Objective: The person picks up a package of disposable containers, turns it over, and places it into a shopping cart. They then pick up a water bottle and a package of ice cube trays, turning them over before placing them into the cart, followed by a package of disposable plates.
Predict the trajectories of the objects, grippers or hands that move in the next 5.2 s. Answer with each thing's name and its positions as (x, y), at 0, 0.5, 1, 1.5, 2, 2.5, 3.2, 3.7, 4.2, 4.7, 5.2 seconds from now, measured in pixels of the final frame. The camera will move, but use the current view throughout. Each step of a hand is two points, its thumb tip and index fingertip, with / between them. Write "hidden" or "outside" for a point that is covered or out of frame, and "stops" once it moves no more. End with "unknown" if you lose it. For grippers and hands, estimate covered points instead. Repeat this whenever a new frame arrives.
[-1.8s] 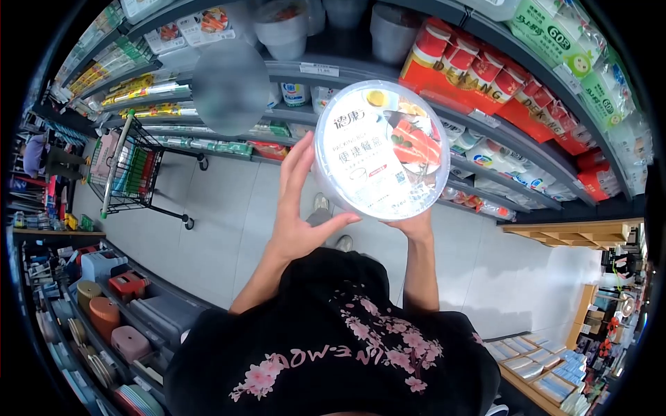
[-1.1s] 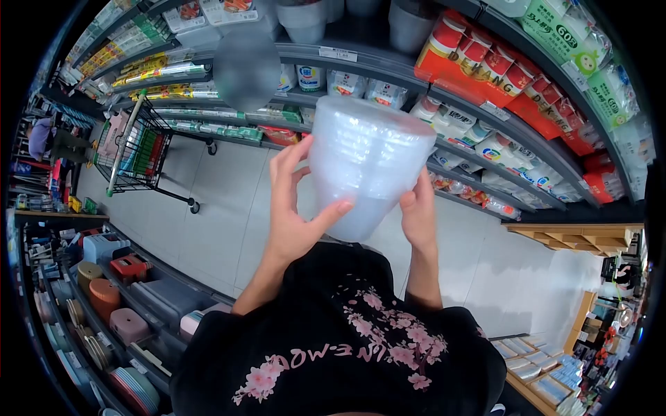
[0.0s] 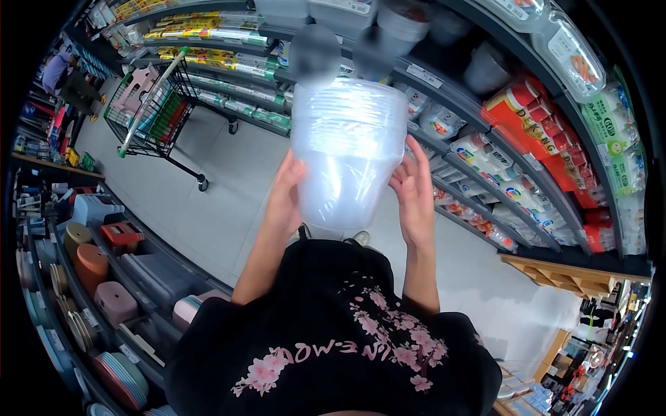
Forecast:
stack of clear round disposable containers: (346, 154) (256, 149) (213, 175) (236, 155) (242, 132) (179, 153) (111, 204) (95, 202) (82, 189) (91, 144) (113, 97)
left hand: (303, 162)/(315, 139) (188, 176)/(213, 146) (145, 181)/(175, 148) (170, 180)/(169, 127) (211, 149)/(158, 128) (161, 172)/(125, 172) (85, 232)/(61, 233) (63, 219)/(67, 213) (60, 191)/(59, 192) (68, 154)/(70, 148) (90, 102)/(94, 95)
right hand: (405, 174)/(412, 139) (227, 210)/(304, 132) (193, 222)/(216, 143) (235, 158)/(221, 109) (215, 77)/(202, 85) (142, 103)/(144, 104) (89, 224)/(86, 189) (78, 207)/(74, 176) (67, 180)/(72, 164) (69, 148)/(78, 132) (91, 105)/(100, 92)

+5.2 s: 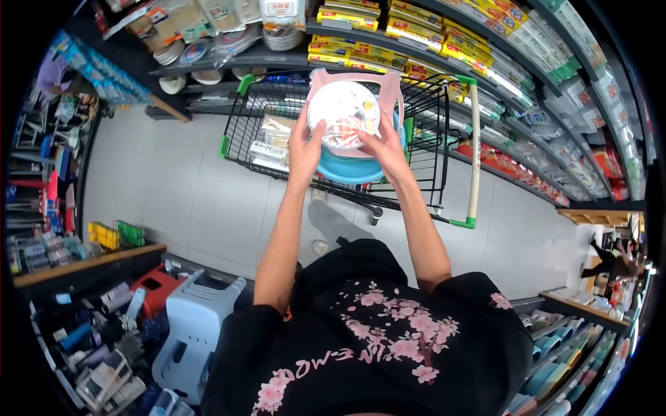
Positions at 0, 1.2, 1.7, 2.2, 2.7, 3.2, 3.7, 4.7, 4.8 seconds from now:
stack of clear round disposable containers: (343, 115) (364, 121) (344, 119) stops
left hand: (328, 122)/(313, 102) (358, 104)/(345, 104) (305, 103)/(312, 103) (254, 108)/(266, 99) (175, 131)/(217, 63) (203, 202)/(255, 102) (253, 298)/(286, 195) (314, 263)/(374, 163) (313, 263)/(374, 155)
right hand: (362, 133)/(375, 104) (367, 113)/(382, 120) (326, 106)/(335, 104) (283, 99)/(292, 95) (170, 118)/(235, 71) (200, 200)/(289, 114) (258, 301)/(318, 193) (328, 262)/(399, 174) (317, 258)/(387, 160)

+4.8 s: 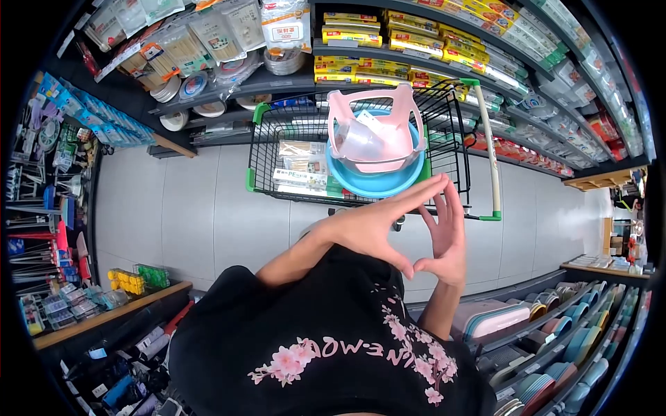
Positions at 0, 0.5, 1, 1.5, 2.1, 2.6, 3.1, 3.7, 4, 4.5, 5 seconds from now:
left hand: (409, 280)/(448, 182) (362, 332)/(379, 257) (326, 380)/(313, 307) (257, 381)/(241, 303) (186, 357)/(174, 282) (164, 350)/(142, 280) unknown
right hand: (413, 275)/(450, 181) (367, 331)/(369, 245) (332, 380)/(325, 307) (260, 379)/(252, 305) unknown

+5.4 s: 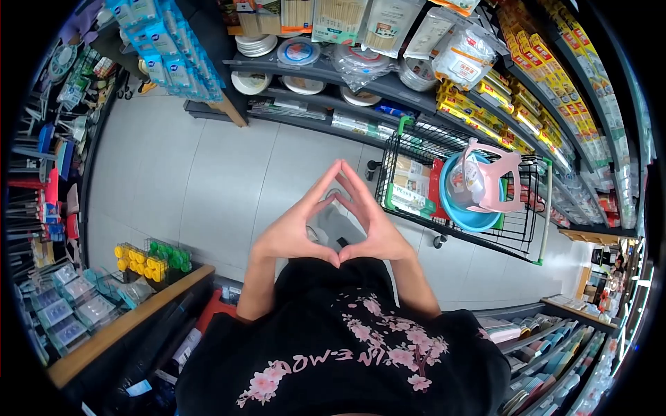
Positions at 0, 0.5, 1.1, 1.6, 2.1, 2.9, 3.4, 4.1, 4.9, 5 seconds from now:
wrapped pack of white disposable plates: (360, 62) (360, 62) (356, 65) (354, 61) (363, 75) (371, 82) (393, 154) (418, 146) (375, 149) (367, 151)

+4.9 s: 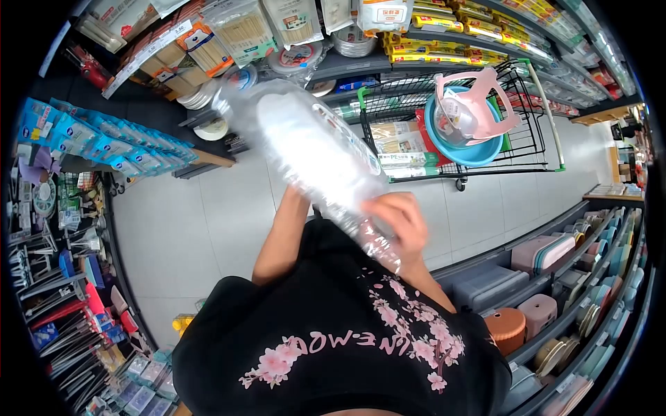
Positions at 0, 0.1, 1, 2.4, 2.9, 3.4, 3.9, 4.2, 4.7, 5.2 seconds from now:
wrapped pack of white disposable plates: (317, 154) (310, 160) (346, 185) (372, 63) (420, 69) (420, 121) (407, 134) (401, 140) (412, 139) (412, 139)
left hand: (322, 140)/(330, 132) (320, 145)/(330, 137) (344, 156)/(357, 148) (369, 79)/(381, 82) (386, 82)/(394, 83) (400, 145)/(399, 144) (393, 139)/(394, 135) (393, 143)/(392, 141) (427, 143)/(428, 122) (451, 217)/(467, 202)
right hand: (368, 221)/(368, 205) (357, 232)/(353, 217) (381, 261)/(377, 254) (354, 110)/(347, 82) (447, 104)/(463, 103) (442, 127)/(455, 123) (422, 138)/(431, 133) (414, 143)/(427, 143) (441, 146)/(446, 126) (453, 223)/(470, 207)

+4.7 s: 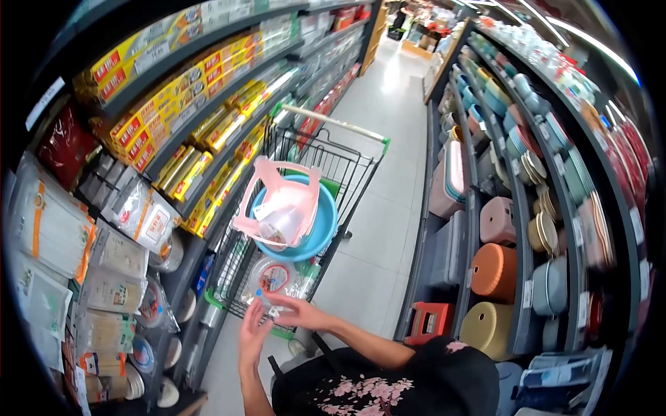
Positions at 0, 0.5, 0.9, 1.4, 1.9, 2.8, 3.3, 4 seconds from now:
left hand: (272, 321)/(257, 300) (339, 360)/(339, 331) (403, 358)/(410, 330) (469, 331)/(475, 316) (490, 297)/(489, 290) (462, 172)/(462, 166) (458, 146)/(450, 136) (458, 106)/(455, 105)
right hand: (278, 322)/(267, 295) (345, 363)/(344, 336) (407, 358)/(409, 328) (476, 331)/(461, 307) (495, 295)/(476, 281) (462, 168)/(449, 157) (462, 142)/(455, 136) (460, 109)/(456, 106)

